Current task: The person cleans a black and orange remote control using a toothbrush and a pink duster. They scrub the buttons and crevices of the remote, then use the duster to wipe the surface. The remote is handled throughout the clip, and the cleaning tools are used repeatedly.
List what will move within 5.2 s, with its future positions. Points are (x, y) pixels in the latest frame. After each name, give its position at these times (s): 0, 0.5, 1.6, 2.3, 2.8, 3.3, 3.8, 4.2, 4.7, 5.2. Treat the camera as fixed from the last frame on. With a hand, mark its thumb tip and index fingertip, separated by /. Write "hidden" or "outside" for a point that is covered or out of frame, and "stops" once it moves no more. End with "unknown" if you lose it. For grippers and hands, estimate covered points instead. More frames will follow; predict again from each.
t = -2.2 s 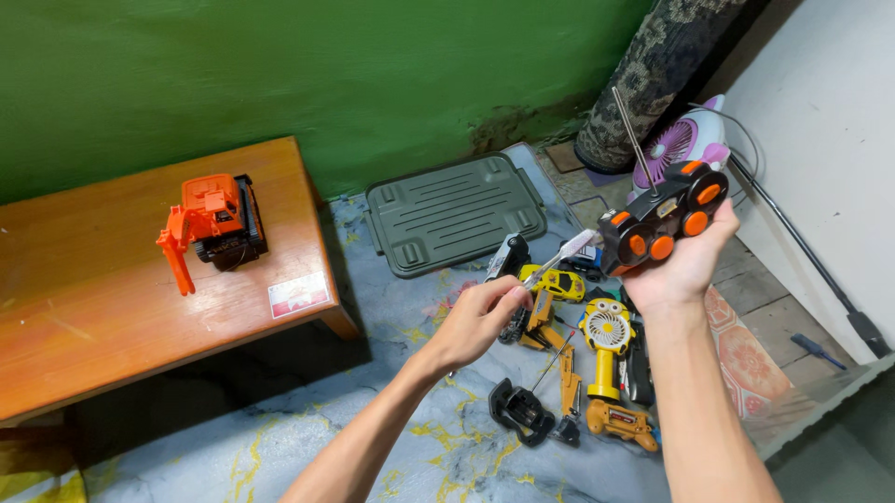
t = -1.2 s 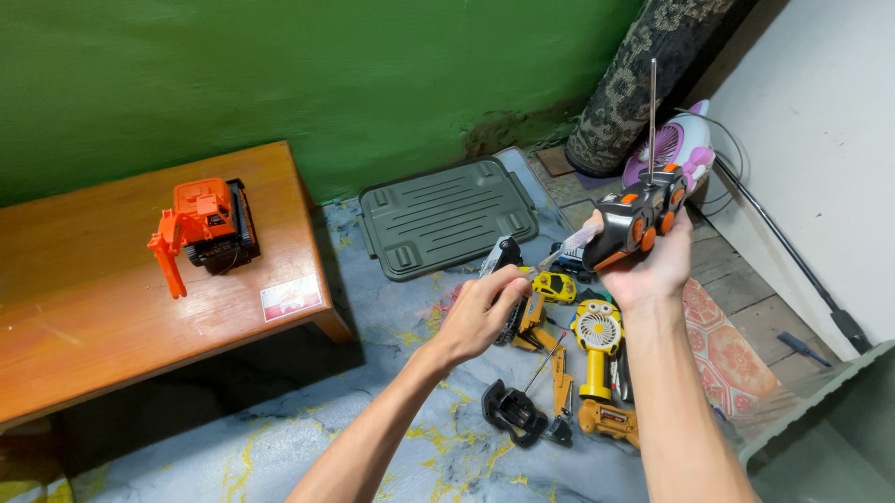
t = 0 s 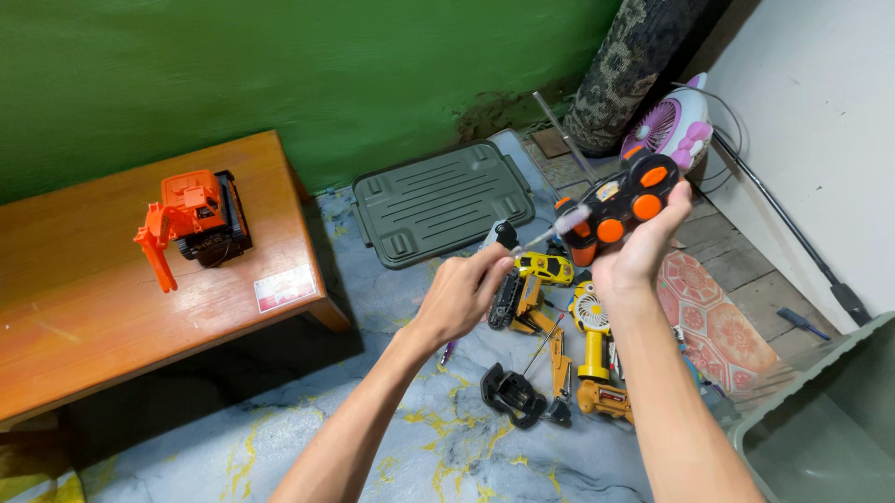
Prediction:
black and orange remote control: (617, 207) (577, 233) (574, 235) (571, 238) (575, 245) (610, 246) (652, 257) (659, 266) (654, 262) (686, 244)
clear toothbrush: (537, 238) (533, 232) (538, 259) (534, 262) (511, 238) (553, 213) (617, 249) (633, 272) (628, 269) (614, 302)
left hand: (508, 261)/(506, 267) (509, 251)/(503, 262) (506, 270)/(498, 273) (501, 268)/(496, 266) (479, 245)/(467, 246) (534, 241)/(530, 251) (590, 273)/(584, 275) (603, 291)/(588, 300) (599, 284)/(588, 289) (585, 305)/(573, 304)
right hand: (687, 189)/(637, 164) (636, 206)/(598, 190) (618, 198)/(567, 196) (606, 202)/(565, 202) (609, 208)/(568, 211) (658, 212)/(619, 203) (706, 226)/(650, 218) (704, 232)/(653, 226) (710, 227)/(656, 218) (755, 226)/(703, 209)

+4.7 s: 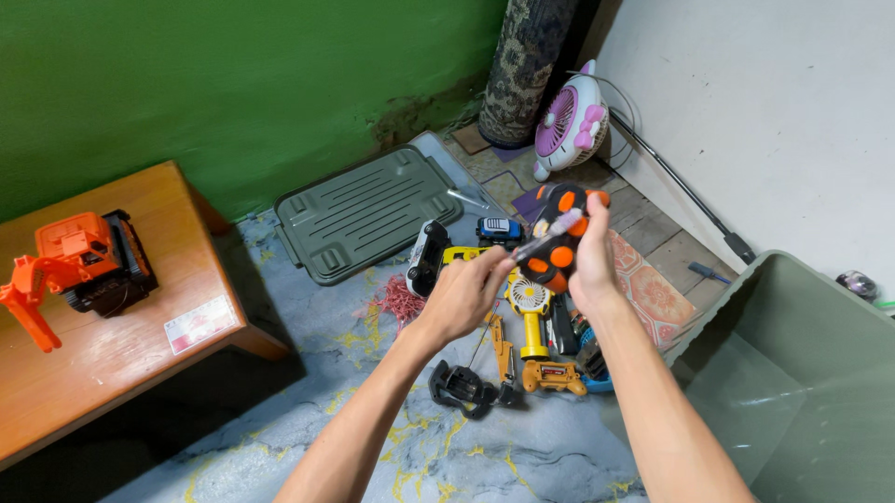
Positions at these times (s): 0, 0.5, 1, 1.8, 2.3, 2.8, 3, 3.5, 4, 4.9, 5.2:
black and orange remote control: (559, 235) (587, 214) (557, 247) (540, 270) (469, 241) (366, 269) (358, 271) (329, 268) (335, 247) (369, 252) (378, 251)
clear toothbrush: (534, 245) (530, 278) (468, 248) hidden hidden hidden hidden hidden hidden hidden hidden
pink duster with purple handle: (401, 307) (401, 307) (401, 307) (401, 307) (401, 307) (401, 307) (401, 307) (377, 245) (383, 225) (398, 215) (443, 206)
left hand: (510, 263)/(503, 269) (503, 286)/(495, 287) (454, 270)/(456, 276) (484, 280)/(478, 282) (452, 248)/(449, 236) (356, 276)/(346, 269) (348, 280)/(342, 275) (319, 272)/(307, 276) (339, 257)/(327, 250) (374, 271)/(351, 229) (367, 278)/(370, 235)
right hand: (600, 195)/(555, 193) (639, 189)/(596, 179) (574, 219)/(565, 218) (559, 263)/(558, 260) (497, 254)/(499, 244) (414, 324)/(398, 308) (409, 342)/(389, 330) (398, 258)/(398, 247) (404, 233)/(403, 227) (433, 244)/(426, 231) (474, 226)/(473, 200)

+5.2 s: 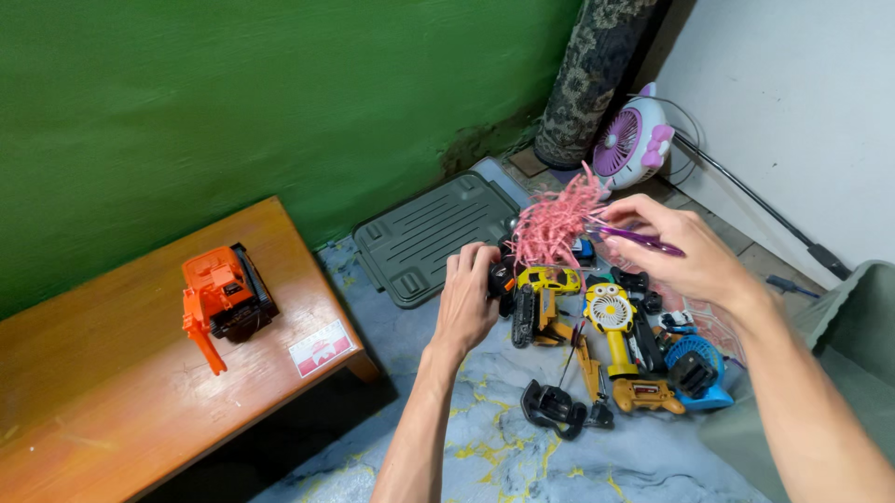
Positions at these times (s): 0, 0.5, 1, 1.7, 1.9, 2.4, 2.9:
black and orange remote control: (503, 271) (519, 272) (496, 263) (424, 270) (396, 279) (359, 295) (309, 297)
pink duster with purple handle: (576, 226) (573, 235) (605, 170) (432, 278) (452, 247) (418, 243) (380, 229)
left hand: (491, 298)/(497, 256) (514, 294)/(514, 253) (468, 265)/(469, 264) (400, 281)/(403, 278) (377, 281)/(375, 287) (340, 304)/(342, 309) (262, 325)/(294, 318)
right hand: (616, 244)/(609, 220) (618, 267)/(610, 254) (659, 197)/(653, 173) (487, 299)/(466, 279) (487, 259)/(474, 244) (454, 256)/(439, 242) (419, 253)/(401, 236)

